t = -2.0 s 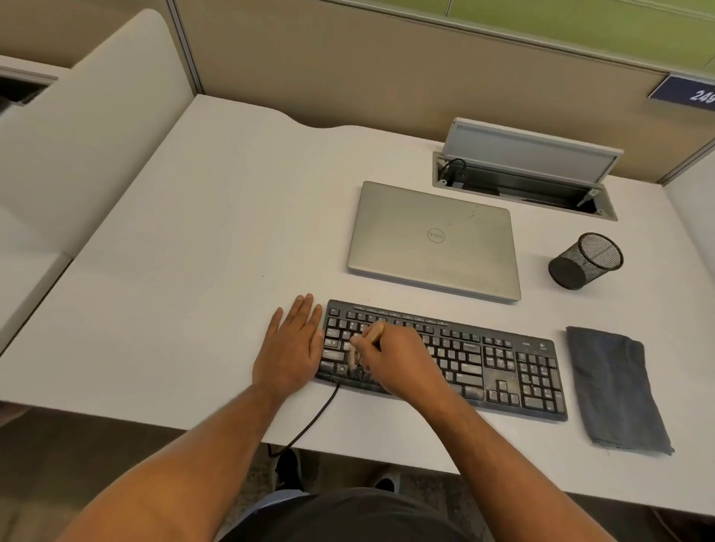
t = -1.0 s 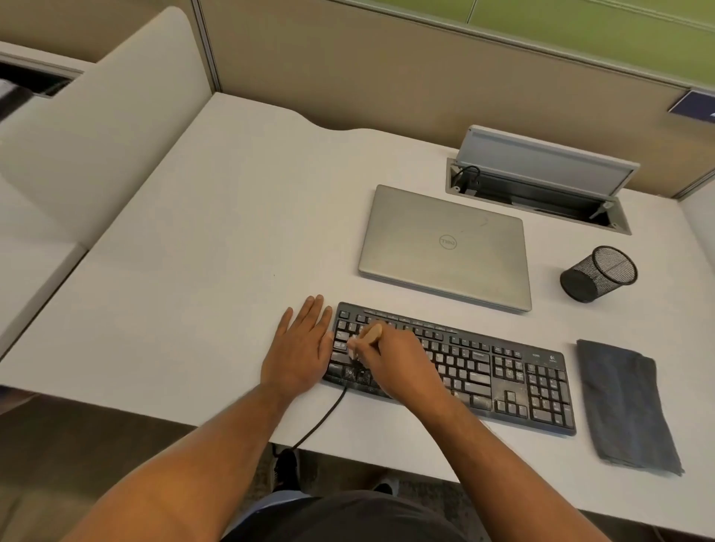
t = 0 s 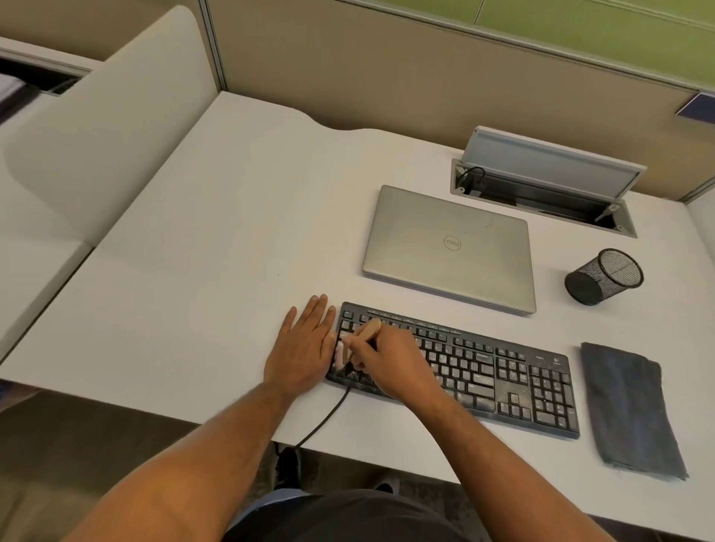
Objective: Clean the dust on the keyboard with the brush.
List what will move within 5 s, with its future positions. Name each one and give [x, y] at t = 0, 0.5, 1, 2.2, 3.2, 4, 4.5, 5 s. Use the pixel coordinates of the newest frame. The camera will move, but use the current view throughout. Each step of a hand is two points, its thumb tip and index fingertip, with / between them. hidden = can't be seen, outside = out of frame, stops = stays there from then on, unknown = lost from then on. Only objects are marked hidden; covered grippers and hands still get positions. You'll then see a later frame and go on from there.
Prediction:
small wooden-handled brush: [356, 340] [349, 328] [352, 350] [368, 358] [436, 361] [438, 363] [456, 367] [479, 371]
right hand: [346, 333]/[350, 353] [337, 324]/[340, 338] [342, 341]/[346, 361] [365, 354]/[363, 361] [429, 351]/[433, 363] [434, 355]/[429, 365] [451, 358]/[449, 368] [474, 363]/[471, 372]

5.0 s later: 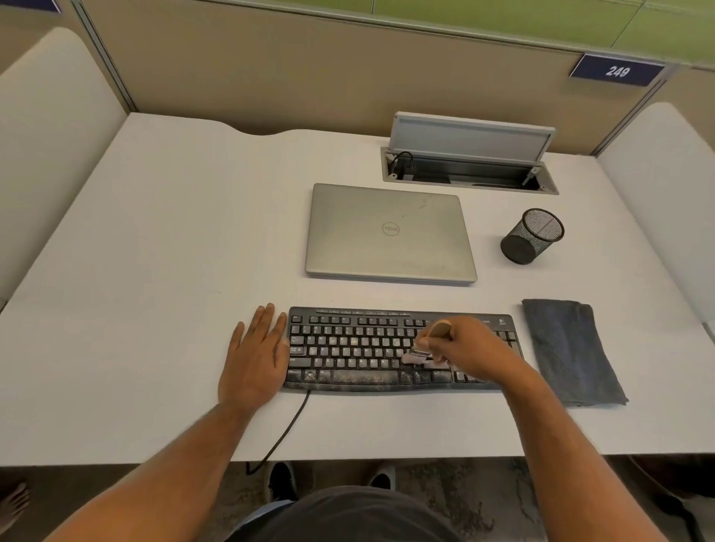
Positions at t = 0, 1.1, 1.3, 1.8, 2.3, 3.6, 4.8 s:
small wooden-handled brush: [426, 346] [460, 340] [460, 336] [467, 337] [468, 344] [435, 348] [436, 349]
right hand: [419, 340]/[418, 349] [455, 331]/[462, 350] [458, 324]/[464, 349] [469, 319]/[471, 343] [470, 327]/[477, 358] [428, 340]/[435, 358] [432, 337]/[443, 361]

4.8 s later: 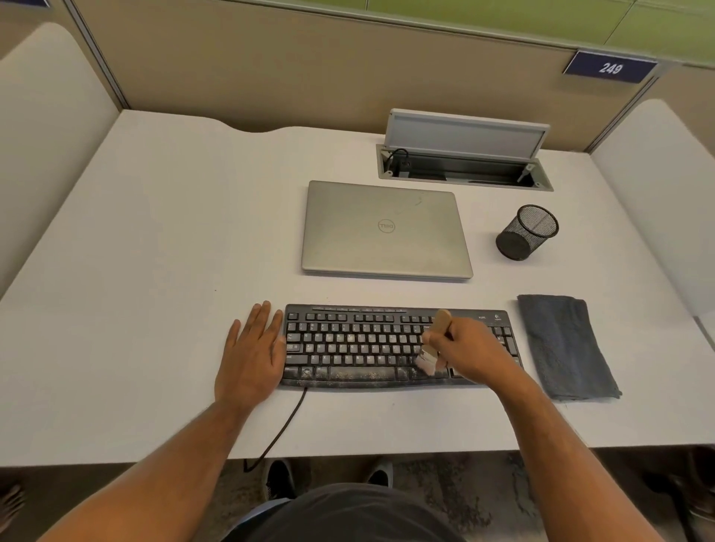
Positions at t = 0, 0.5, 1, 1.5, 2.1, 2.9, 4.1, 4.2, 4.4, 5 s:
small wooden-handled brush: [432, 344] [452, 349] [444, 349] [428, 350] [442, 351] [447, 342] [421, 348] [422, 347] [421, 351] [409, 347]
right hand: [428, 333]/[439, 356] [443, 348]/[443, 357] [438, 343]/[437, 347] [425, 345]/[422, 351] [441, 349]/[443, 364] [451, 327]/[442, 348] [423, 332]/[427, 364] [425, 328]/[429, 359] [421, 334]/[425, 364] [411, 333]/[412, 359]

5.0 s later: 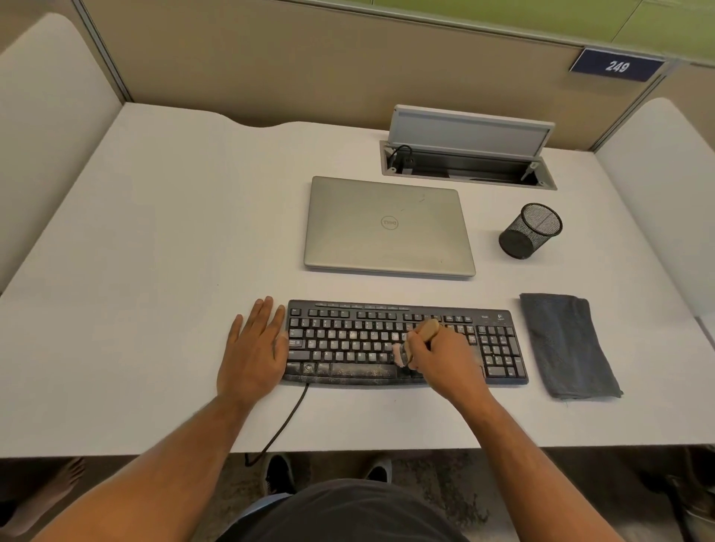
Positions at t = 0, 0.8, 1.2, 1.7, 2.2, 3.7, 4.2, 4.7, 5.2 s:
small wooden-handled brush: [411, 344] [406, 347] [404, 341] [392, 349] [389, 341] [378, 342] [371, 342] [370, 340] [361, 346]
right hand: [413, 330]/[415, 355] [409, 331]/[411, 358] [407, 329]/[403, 353] [395, 332]/[394, 358] [388, 329]/[389, 349] [379, 325]/[380, 352] [368, 332]/[366, 348] [370, 329]/[368, 351] [357, 337]/[358, 355]

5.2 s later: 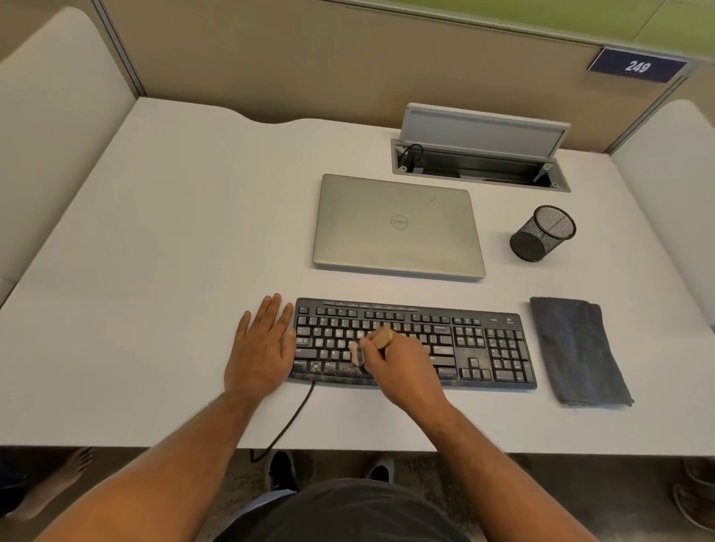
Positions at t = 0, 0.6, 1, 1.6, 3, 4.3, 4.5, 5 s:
small wooden-handled brush: [369, 346] [366, 345] [365, 347] [355, 345] [356, 342] [343, 341] [340, 352] [332, 340]
right hand: [365, 337]/[365, 355] [360, 338]/[360, 351] [361, 338]/[362, 358] [347, 340]/[348, 351] [355, 334]/[350, 346] [340, 336]/[338, 346] [337, 342]/[338, 357] [329, 334]/[328, 342]

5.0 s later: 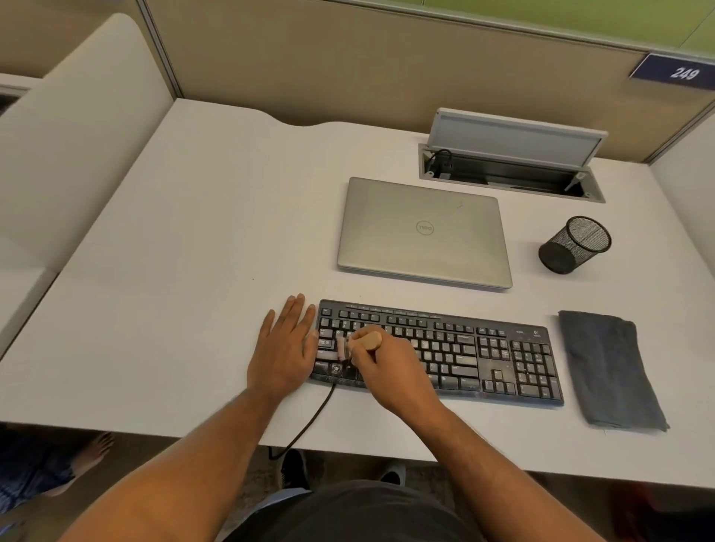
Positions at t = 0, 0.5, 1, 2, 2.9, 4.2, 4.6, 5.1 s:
small wooden-handled brush: [355, 344] [351, 354] [344, 338] [328, 346] [329, 344] [369, 358] [365, 360] [401, 353]
right hand: [353, 338]/[351, 346] [348, 345]/[345, 359] [344, 335]/[335, 338] [325, 341]/[324, 357] [321, 340]/[323, 348] [365, 354]/[367, 363] [362, 356]/[359, 360] [396, 345]/[393, 354]

